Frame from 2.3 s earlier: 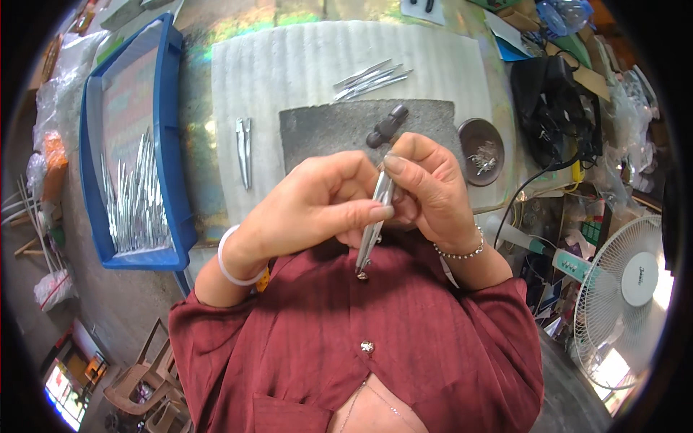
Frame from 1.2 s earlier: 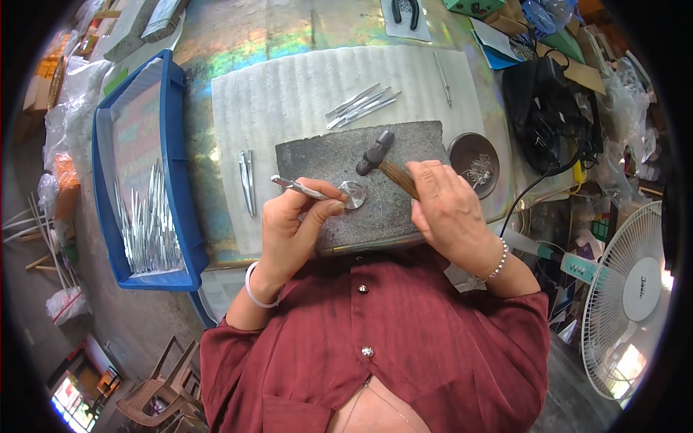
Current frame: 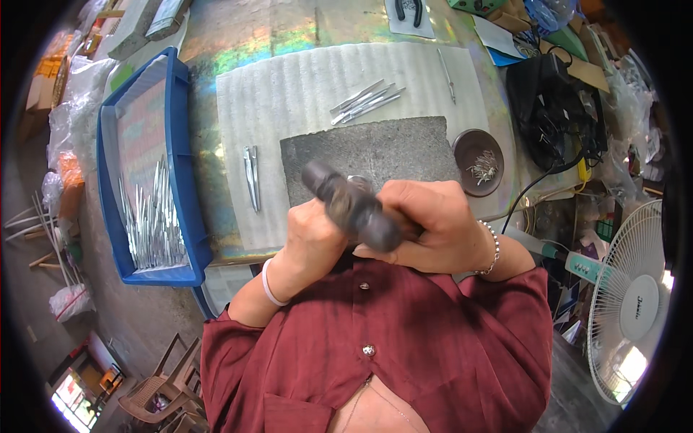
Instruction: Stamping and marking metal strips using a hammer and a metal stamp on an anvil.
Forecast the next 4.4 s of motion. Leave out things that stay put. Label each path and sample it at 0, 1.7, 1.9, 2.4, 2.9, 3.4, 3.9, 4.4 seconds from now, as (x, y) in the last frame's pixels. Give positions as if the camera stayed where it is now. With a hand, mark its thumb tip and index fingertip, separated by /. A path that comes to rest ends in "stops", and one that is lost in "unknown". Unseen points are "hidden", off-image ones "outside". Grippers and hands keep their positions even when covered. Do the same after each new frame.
small hammer with wooden handle: (368, 216) (399, 252) (518, 387) (423, 175) (409, 158) (417, 165) stops
flat tapered metal strip: hidden (370, 206) (373, 206) (292, 167) (296, 155) (321, 152) (313, 152) (369, 168)
slim metal compass leg with screw: (446, 75) (446, 75) (446, 75) (446, 75) (446, 75) (446, 75) (457, 62) (394, 185)
left hand: (355, 218)/(359, 198) (360, 203)/(364, 196) (359, 204)/(365, 197) (328, 187)/(337, 182) (313, 167)/(329, 164) (340, 175)/(338, 145) (333, 178)/(342, 163) (362, 190)/(376, 167)
right hand: (371, 236)/(375, 210) (446, 268)/(435, 227) (459, 278)/(443, 242) (443, 200)/(440, 164) (428, 183)/(422, 150) (452, 75)/(457, 63) (461, 74)/(462, 64) (402, 173)/(393, 167)

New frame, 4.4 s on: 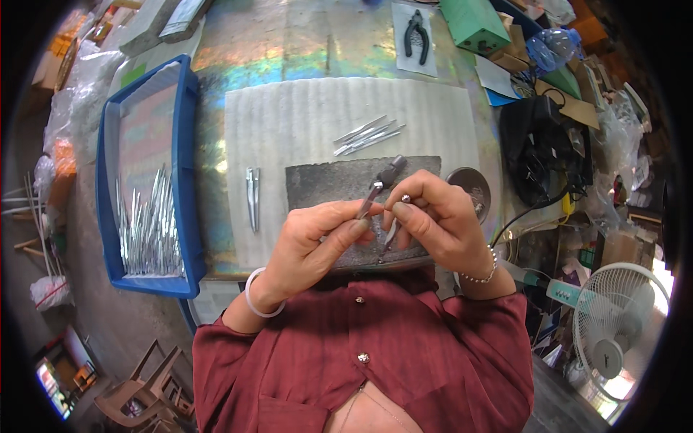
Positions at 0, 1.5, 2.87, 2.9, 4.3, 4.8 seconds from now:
flat tapered metal strip: (368, 204) (355, 213) (362, 248) (363, 250) (366, 264) (357, 258)
slim metal compass leg with screw: (394, 225) (370, 215) (367, 241) (367, 246) (365, 259) (340, 261)
left hand: (361, 224)/(374, 204) (366, 245)/(365, 229) (367, 237)/(359, 244) (371, 233)/(362, 243) (385, 247)/(378, 254) (378, 242)/(368, 253)
right hand: (398, 211)/(391, 205) (367, 223)/(371, 221) (367, 203)/(375, 212) (368, 198)/(375, 209) (395, 208)/(393, 218) (388, 202)/(383, 212)

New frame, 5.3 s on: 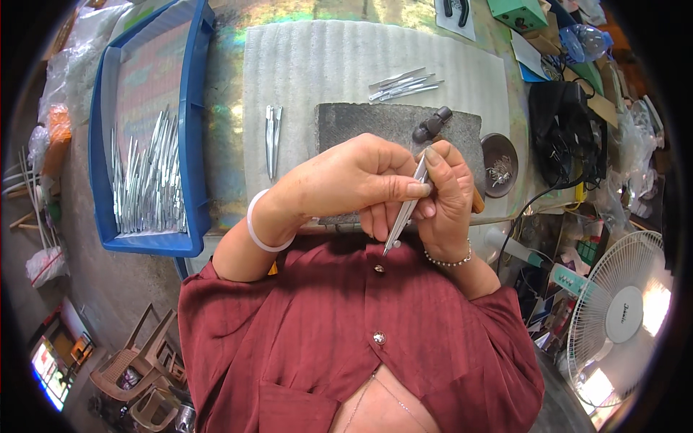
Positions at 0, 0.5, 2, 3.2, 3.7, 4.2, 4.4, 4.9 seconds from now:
flat tapered metal strip: (403, 209) (370, 230) (431, 222) (412, 222) (415, 219) (414, 214) (418, 211) (424, 197)
slim metal compass leg with screw: (413, 206) (375, 226) (466, 222) (454, 212) (454, 209) (454, 205) (452, 204) (452, 190)
left hand: (427, 187)/(411, 206) (376, 206)/(379, 219) (447, 203)/(435, 214) (425, 198)/(413, 211) (428, 196)/(416, 209) (424, 189)/(413, 202) (432, 181)/(421, 198) (439, 171)/(431, 188)
right hand: (434, 154)/(430, 166) (393, 168)/(392, 181) (469, 175)/(454, 181) (440, 170)/(436, 179) unknown

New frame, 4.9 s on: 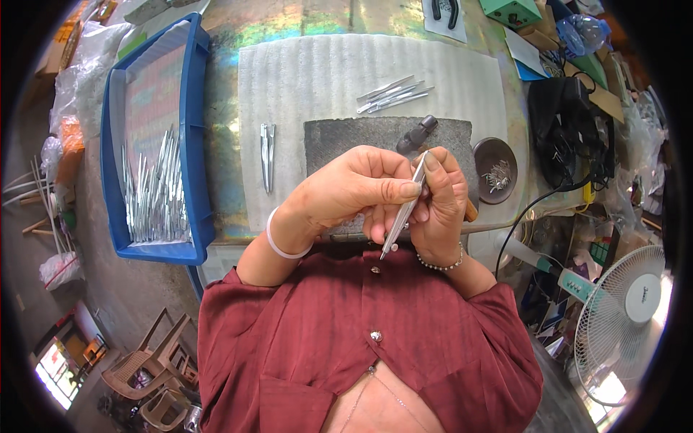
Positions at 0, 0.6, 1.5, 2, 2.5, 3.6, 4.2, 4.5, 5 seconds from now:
flat tapered metal strip: (401, 211) (355, 207) (319, 213) (351, 205) (331, 166) (309, 214) stops
slim metal compass leg with screw: (409, 209) (368, 202) (336, 205) (368, 196) (485, 80) (463, 76) stops
left hand: (414, 185)/(409, 202) (361, 176)/(362, 193) (320, 180)/(325, 196) (361, 174)/(359, 192) (329, 152)/(335, 160) (315, 227)/(318, 227) (318, 222)/(319, 221) stops
right hand: (434, 157)/(428, 169) (394, 139)/(381, 150) (343, 142)/(344, 160) (384, 138)/(379, 154) (479, 34)/(478, 44) (302, 182)/(300, 186) (303, 174)/(298, 184) (300, 172)/(298, 180) (299, 179)/(295, 183)

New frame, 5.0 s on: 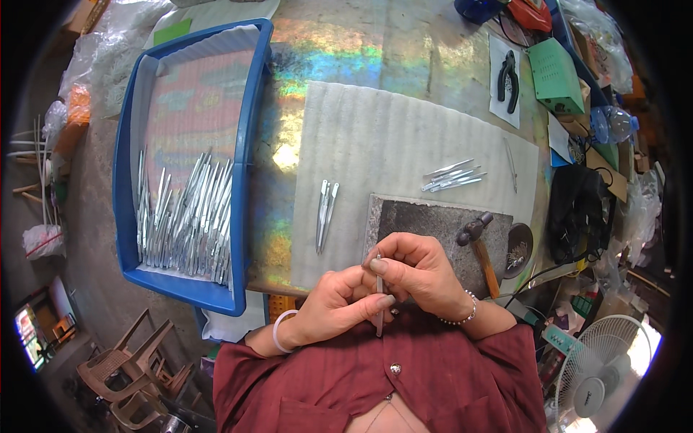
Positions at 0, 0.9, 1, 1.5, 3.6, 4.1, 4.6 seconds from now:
flat tapered metal strip: (380, 292) (421, 300) (433, 296) (442, 292) (428, 288) (414, 279) (425, 264)
black cutting pliers: (508, 79) (508, 79) (508, 79) (508, 79) (508, 79) (508, 79) (504, 65)
left hand: (384, 300)/(387, 297) (422, 306)/(418, 306) (425, 307)/(430, 304) (441, 299)/(440, 301) (428, 294)/(425, 294) (418, 283)/(424, 268) (430, 268)/(436, 258)
right hand: (377, 263)/(370, 264) (435, 270)/(424, 271) (449, 271)/(440, 273) (453, 261)/(445, 267) (438, 260)/(425, 257) (535, 151)/(538, 144) (496, 80)/(510, 72)

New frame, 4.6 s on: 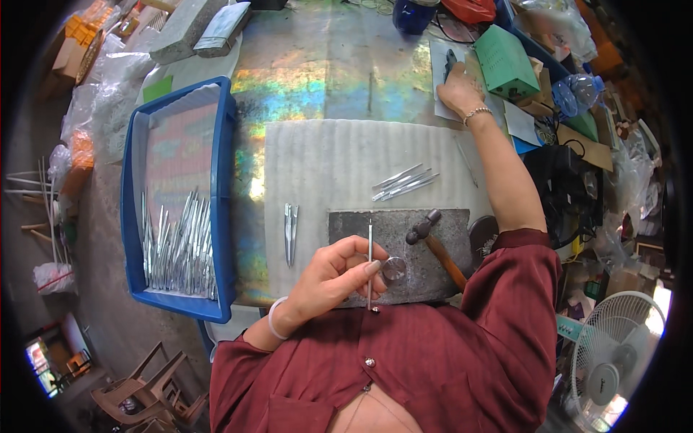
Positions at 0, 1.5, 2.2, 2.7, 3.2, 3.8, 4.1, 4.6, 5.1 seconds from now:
flat tapered metal strip: (370, 264) (351, 326) (341, 326) (337, 335) hidden hidden hidden hidden hidden
black cutting pliers: (452, 67) (394, 284) (388, 289) (383, 304) (372, 309) (364, 336) (363, 329) (362, 335) (399, 305)
left hand: (374, 267)/(382, 258) (357, 305)/(386, 312) (352, 304)/(373, 314) (350, 319)/(369, 329) (353, 316)/(359, 312) (348, 346)/(351, 346) (336, 326)/(339, 323) (339, 343)/(343, 352) (305, 313)/(309, 312)
right hand: (446, 85)/(461, 73) (403, 326)/(394, 320) (387, 310)/(387, 298) (379, 325)/(382, 303) (379, 325)/(377, 303) (375, 346)/(369, 325) (370, 342)/(368, 319) (374, 349)/(370, 325) (384, 322)/(391, 299)

